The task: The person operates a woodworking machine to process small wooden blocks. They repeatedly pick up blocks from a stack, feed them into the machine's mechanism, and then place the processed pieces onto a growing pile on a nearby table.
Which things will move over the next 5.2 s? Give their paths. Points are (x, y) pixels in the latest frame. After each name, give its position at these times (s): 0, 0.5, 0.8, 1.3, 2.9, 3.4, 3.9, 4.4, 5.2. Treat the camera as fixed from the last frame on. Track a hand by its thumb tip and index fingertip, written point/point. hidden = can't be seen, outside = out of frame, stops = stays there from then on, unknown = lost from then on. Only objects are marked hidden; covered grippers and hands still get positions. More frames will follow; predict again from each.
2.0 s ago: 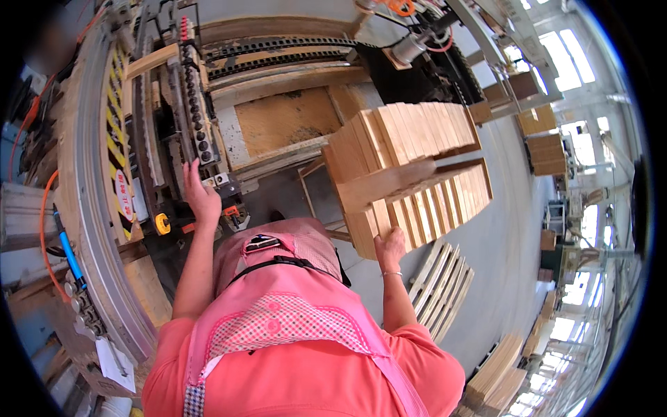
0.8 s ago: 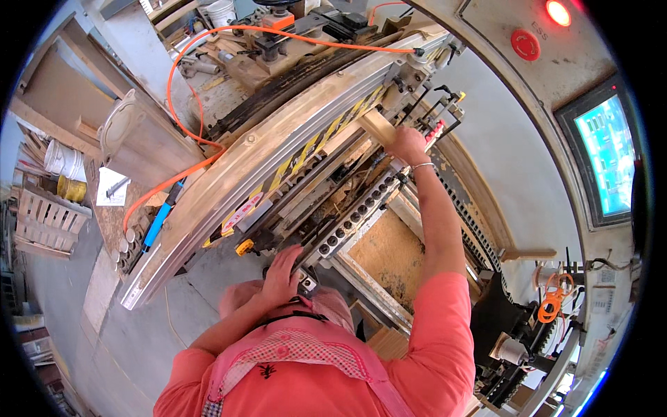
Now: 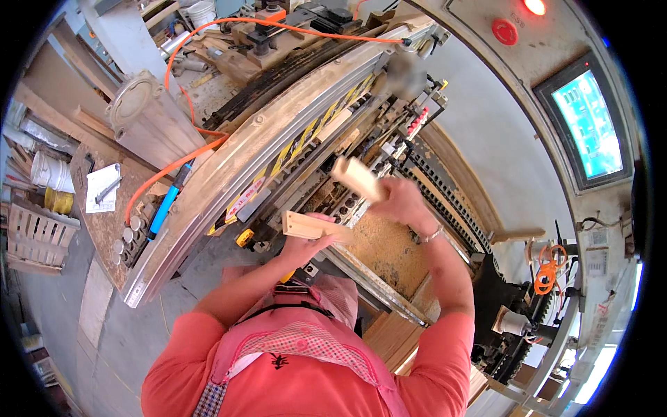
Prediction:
small wooden block: (315, 227) (306, 240) (307, 246) (311, 245) (306, 245) (307, 246) (283, 256) (223, 278) (169, 228)
small wooden block: (360, 179) (372, 117) (373, 116) (376, 117) (370, 113) (369, 114) (372, 112) (378, 114) hidden
left hand: (332, 238)/(328, 219) (314, 243)/(312, 230) (316, 253)/(311, 237) (318, 251)/(315, 232) (316, 251)/(311, 240) (316, 250)/(312, 239) (288, 253)/(287, 246) (212, 278)/(208, 272) (163, 227)/(163, 224)
right hand: (375, 208)/(381, 192) (379, 136)/(388, 128) (377, 135)/(389, 124) (381, 136)/(393, 129) (372, 130)/(385, 124) (370, 126)/(383, 122) (371, 125)/(386, 121) (377, 121)/(391, 116) (406, 221)/(411, 212)

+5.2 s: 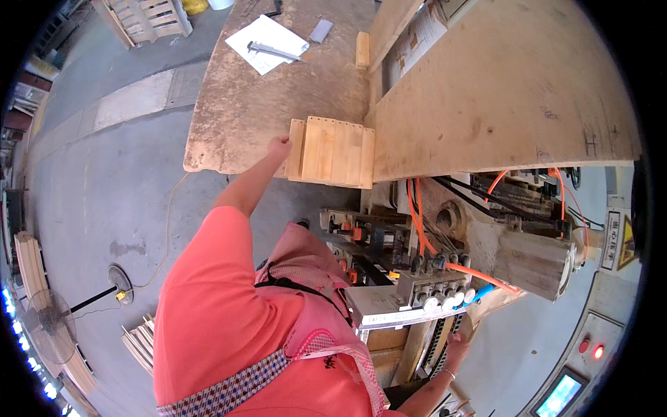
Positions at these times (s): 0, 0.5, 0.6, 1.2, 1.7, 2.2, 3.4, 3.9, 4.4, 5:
small wooden block: hidden hidden hidden hidden (506, 286) (503, 263) stops
left hand: (291, 141)/(292, 137) (298, 131)/(294, 119) (300, 127)/(297, 119) (299, 126)/(297, 123) (265, 151)/(258, 142) (287, 242)/(284, 230) (393, 313)/(404, 301) (392, 309)/(403, 298) (390, 309)/(402, 298) (395, 313)/(408, 301)
right hand: (451, 335)/(457, 332) (438, 343)/(445, 341) (437, 345)/(443, 343) (428, 351)/(436, 350) (484, 311)/(491, 311) (495, 272)/(501, 274) stops

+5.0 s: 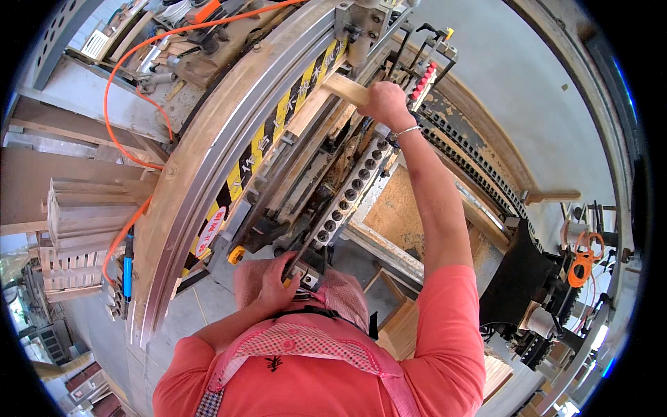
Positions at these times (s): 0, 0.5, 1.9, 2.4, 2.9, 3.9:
small wooden block: (349, 91) (347, 90) (365, 96) stops
small wooden block: hidden hidden (368, 402) (368, 402) (375, 402) (391, 143)
left hand: (298, 275)/(294, 253) (299, 272)/(293, 252) (297, 250)/(295, 229) (298, 245)/(296, 223) (300, 247)/(297, 225) (299, 265)/(293, 242)
right hand: (362, 111)/(376, 100) (364, 109)/(373, 101) (341, 356)/(348, 356) (363, 392)/(374, 397) (368, 392)/(377, 397) (407, 166)/(415, 149)

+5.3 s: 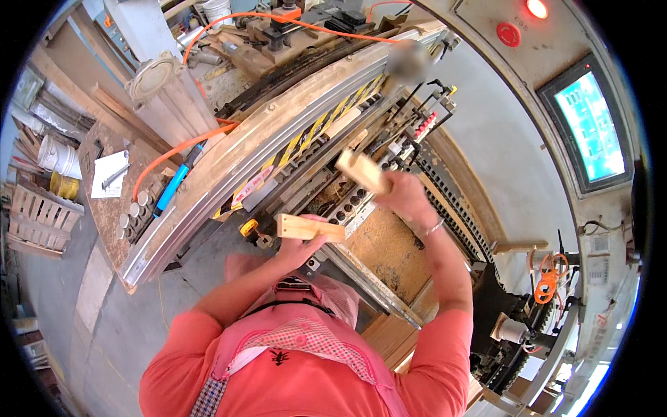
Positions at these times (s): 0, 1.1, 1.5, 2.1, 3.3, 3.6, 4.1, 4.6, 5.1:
small wooden block: (311, 229) (301, 250) (302, 248) (301, 248) (301, 248) (304, 250) (301, 249) (300, 245) (245, 271)
small wooden block: (364, 172) (379, 120) (377, 117) (375, 117) (381, 113) stops
left hand: (325, 238)/(321, 221) (314, 250)/(311, 244) (314, 250)/(311, 244) (312, 252)/(310, 244) (313, 252)/(311, 243) (314, 251)/(312, 244) (311, 252)/(310, 245) (309, 245)/(308, 241) (244, 268)/(242, 257)
right hand: (378, 201)/(383, 186) (384, 141)/(395, 132) (380, 136)/(392, 132) (378, 136)/(391, 131) (385, 132)/(397, 128) (385, 132)/(397, 126) (379, 128)/(392, 124) stops

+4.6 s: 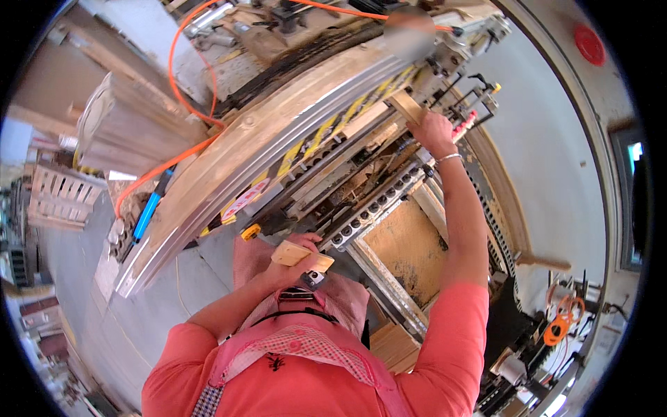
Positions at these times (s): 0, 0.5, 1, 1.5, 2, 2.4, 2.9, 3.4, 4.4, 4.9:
small wooden block: (302, 256) (245, 275) (208, 266) (172, 212) (187, 202) (189, 201) (182, 198) hidden hidden hidden
small wooden block: (409, 108) (407, 110) (410, 111) (414, 129) (414, 129) (414, 129) (414, 129) (414, 129) (404, 114) (402, 113)
left hand: (313, 257)/(312, 251) (243, 273)/(243, 259) (202, 267)/(201, 259) (169, 216)/(168, 211) (184, 204)/(184, 200) (187, 203)/(188, 203) (175, 207)/(178, 200) (222, 263)/(223, 259) (235, 256)/(233, 250) (237, 265)/(234, 255)
right hand: (408, 125)/(424, 121) (410, 121)/(426, 117) (413, 119)/(430, 113) (424, 165)/(431, 148) (403, 281)/(411, 271) (387, 321)/(397, 315) (387, 333)/(391, 331) (427, 194)/(435, 188) (408, 136)/(421, 130) (408, 133)/(421, 128)

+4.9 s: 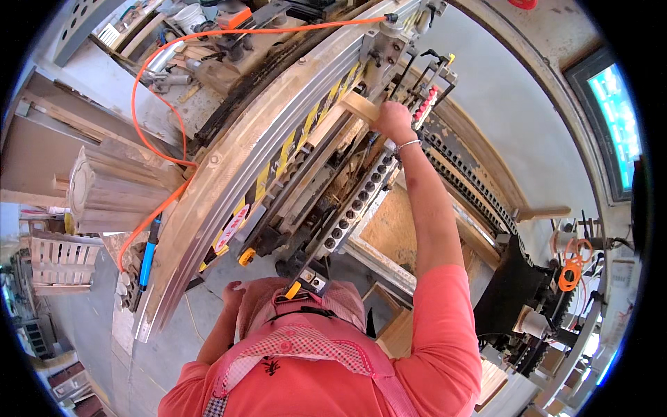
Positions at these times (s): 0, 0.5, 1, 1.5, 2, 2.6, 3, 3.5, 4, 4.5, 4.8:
small wooden block: (363, 108) (361, 108) (360, 107) (359, 107) (358, 107) (365, 108) (377, 110) stops
small wooden block: hidden hidden hidden hidden hidden hidden (375, 408) (375, 408) (385, 408) (390, 405) (405, 362)
left hand: (245, 291)/(240, 282) (246, 288)/(242, 278) (248, 288)/(244, 277) (252, 291)/(248, 281) (258, 288)/(253, 282) (244, 281)/(240, 272) (239, 273)/(242, 263) (254, 269)/(259, 260) (255, 269)/(260, 260) (248, 269)/(253, 259) (253, 274)/(256, 267)
right hand: (374, 126)/(385, 118) (369, 125)/(380, 116) (370, 123)/(379, 116) (369, 122)/(376, 115) (370, 120)/(376, 115) (368, 119)/(379, 107) (348, 312)/(357, 310) (366, 397)/(375, 400) (373, 406)/(381, 409) (382, 400)/(394, 405) (389, 346)/(408, 348)

